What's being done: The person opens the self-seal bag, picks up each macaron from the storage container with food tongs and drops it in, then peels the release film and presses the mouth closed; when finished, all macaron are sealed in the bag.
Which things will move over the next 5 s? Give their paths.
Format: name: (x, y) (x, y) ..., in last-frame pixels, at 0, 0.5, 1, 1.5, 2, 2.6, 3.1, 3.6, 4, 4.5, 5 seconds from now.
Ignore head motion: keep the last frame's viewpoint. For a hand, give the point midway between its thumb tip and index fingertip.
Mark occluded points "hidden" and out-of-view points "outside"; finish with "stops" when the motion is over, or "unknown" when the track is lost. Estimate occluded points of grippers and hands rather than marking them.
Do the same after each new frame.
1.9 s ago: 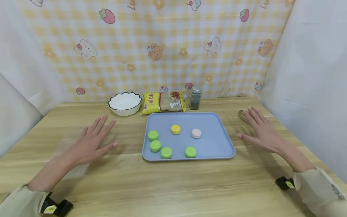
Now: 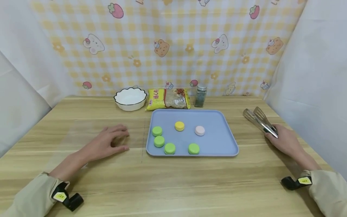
left hand: (125, 142) (125, 143) (124, 143) (122, 142) (121, 141) (120, 139) (118, 141) (118, 136) (118, 133) stops
right hand: (268, 130) (268, 131) (268, 131) (268, 131) (268, 131) (268, 131) (268, 132) (268, 131) (269, 131) (269, 134) (272, 138)

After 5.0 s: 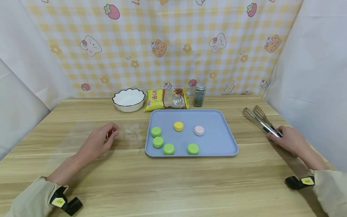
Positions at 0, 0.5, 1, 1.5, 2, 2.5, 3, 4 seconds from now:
clear plastic self-seal bag: (102, 140) (101, 140) (102, 140) (102, 140) (102, 140) (102, 140) (102, 141) (100, 155)
metal food tongs: (262, 122) (262, 119) (261, 115) (250, 114) (234, 123) (226, 134) (225, 135) (205, 134)
pink macaron: (199, 130) (199, 130) (199, 130) (199, 130) (199, 130) (199, 130) (199, 130) (176, 126)
left hand: (115, 133) (115, 134) (115, 134) (115, 134) (114, 134) (115, 134) (115, 135) (113, 141)
right hand: (272, 136) (271, 131) (269, 127) (259, 126) (245, 135) (240, 144) (236, 145) (218, 145)

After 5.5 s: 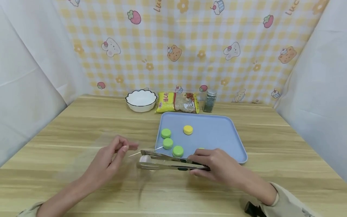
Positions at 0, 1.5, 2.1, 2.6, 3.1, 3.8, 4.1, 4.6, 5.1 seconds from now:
clear plastic self-seal bag: (111, 162) (113, 169) (113, 167) (109, 161) (107, 165) (105, 164) (109, 165) (110, 168) (112, 169)
metal food tongs: (172, 163) (161, 163) (156, 164) (154, 163) (154, 170) (151, 170) (155, 171) (148, 169) (143, 170)
pink macaron: (145, 160) (134, 163) (130, 164) hidden hidden hidden hidden hidden hidden
left hand: (125, 148) (128, 157) (123, 149) (128, 158) (126, 154) (130, 162) (128, 159) (125, 155) (126, 157)
right hand: (186, 168) (174, 170) (167, 172) (166, 170) (170, 175) (165, 175) (170, 176) (161, 175) (154, 177)

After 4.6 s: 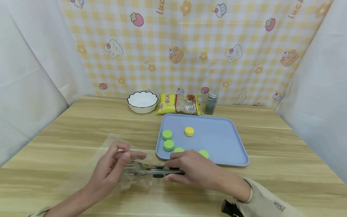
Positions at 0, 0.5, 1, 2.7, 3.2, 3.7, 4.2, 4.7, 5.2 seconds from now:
clear plastic self-seal bag: (111, 169) (113, 170) (110, 171) (105, 121) (133, 124) (138, 129) (131, 121) (139, 119) (140, 120)
metal food tongs: (149, 171) (144, 171) (133, 176) (230, 124) (215, 131) (215, 130) (215, 129) (227, 116) (218, 110)
pink macaron: hidden hidden hidden (104, 141) (114, 137) (115, 138) stops
yellow macaron: (189, 131) (189, 131) (189, 131) (189, 131) (189, 131) (189, 131) (191, 130) (197, 112) (182, 105)
left hand: (126, 156) (127, 158) (125, 160) (87, 92) (121, 109) (126, 116) (125, 107) (127, 106) (131, 105)
right hand: (162, 176) (155, 178) (144, 183) (243, 129) (226, 132) (225, 131) (227, 130) (243, 119) (234, 114)

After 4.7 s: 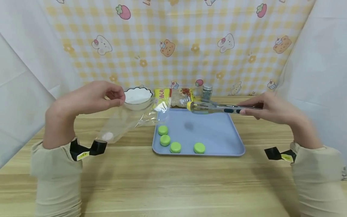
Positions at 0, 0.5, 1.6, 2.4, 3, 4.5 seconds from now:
metal food tongs: (222, 108) (212, 102) (167, 106) (148, 118) (148, 126) (232, 124)
yellow macaron: (191, 106) (175, 100) (134, 108) (122, 124) (124, 129) (127, 129)
left hand: (119, 104) (122, 103) (121, 103) (126, 104) (123, 102) (120, 100)
right hand: (238, 110) (229, 106) (181, 105) (157, 118) (158, 127) (247, 122)

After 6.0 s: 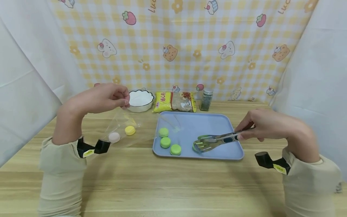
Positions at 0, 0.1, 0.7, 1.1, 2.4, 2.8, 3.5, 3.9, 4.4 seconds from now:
metal food tongs: (222, 139) (222, 137) (232, 125) (232, 113) (201, 121) (204, 121) (213, 113) (213, 116) (211, 104)
green macaron: (200, 145) (201, 142) (203, 126) (202, 109) (185, 118) (201, 111) (201, 111) (200, 113) (187, 97)
left hand: (122, 103) (122, 103) (123, 103) (124, 104) (129, 107) (128, 107) (125, 105) stops
right hand: (235, 139) (235, 138) (246, 125) (248, 115) (214, 122) (217, 121) (223, 115) (221, 117) (224, 108)

